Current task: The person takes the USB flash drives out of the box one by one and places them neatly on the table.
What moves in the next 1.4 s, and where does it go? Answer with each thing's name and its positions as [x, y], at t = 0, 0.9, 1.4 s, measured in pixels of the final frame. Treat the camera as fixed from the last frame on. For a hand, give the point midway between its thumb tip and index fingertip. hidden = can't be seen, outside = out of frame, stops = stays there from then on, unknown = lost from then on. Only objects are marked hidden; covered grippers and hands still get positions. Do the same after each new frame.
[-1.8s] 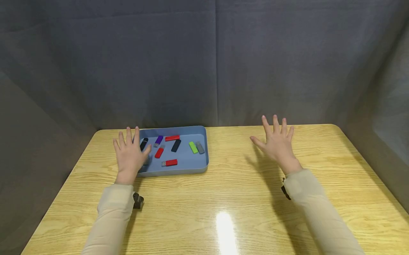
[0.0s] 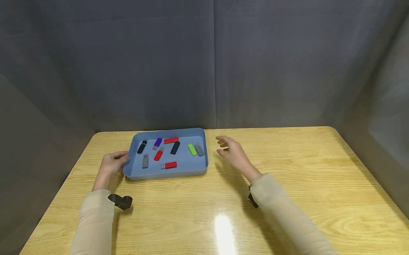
blue plastic tray: [167, 153] [180, 155] [187, 154]
left hand: [134, 154] [147, 154] [153, 154]
right hand: [217, 143] [197, 153] [195, 159]

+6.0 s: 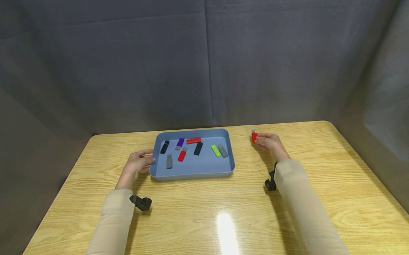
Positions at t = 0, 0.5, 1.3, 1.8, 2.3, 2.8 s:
right hand: [254, 137] [251, 139] [253, 140] [253, 141] [253, 134] [234, 128]

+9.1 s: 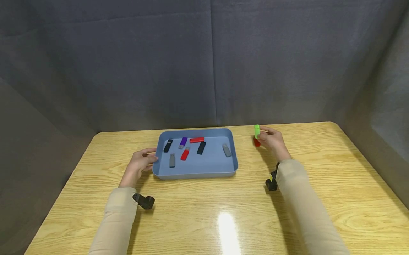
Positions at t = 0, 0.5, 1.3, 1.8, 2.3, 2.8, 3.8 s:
green USB flash drive: [257, 132] [264, 134] [267, 138] [266, 139] [266, 139] [267, 140] hidden
right hand: [256, 131] [263, 133] [266, 138] [266, 139] [266, 139] [267, 140] [247, 126]

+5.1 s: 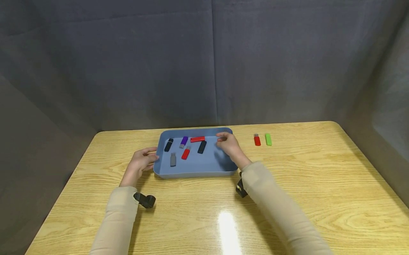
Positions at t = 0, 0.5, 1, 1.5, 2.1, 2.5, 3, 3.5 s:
right hand: [217, 139] [218, 139] [216, 141] [216, 147] [214, 151] [214, 152] [212, 147] [213, 142]

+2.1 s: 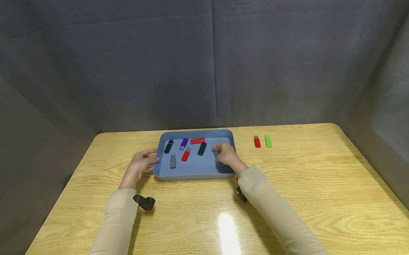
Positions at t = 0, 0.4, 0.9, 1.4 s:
gray USB flash drive: [217, 155] [215, 155] [215, 151] [215, 147]
right hand: [214, 153] [214, 154] [212, 149] [213, 144]

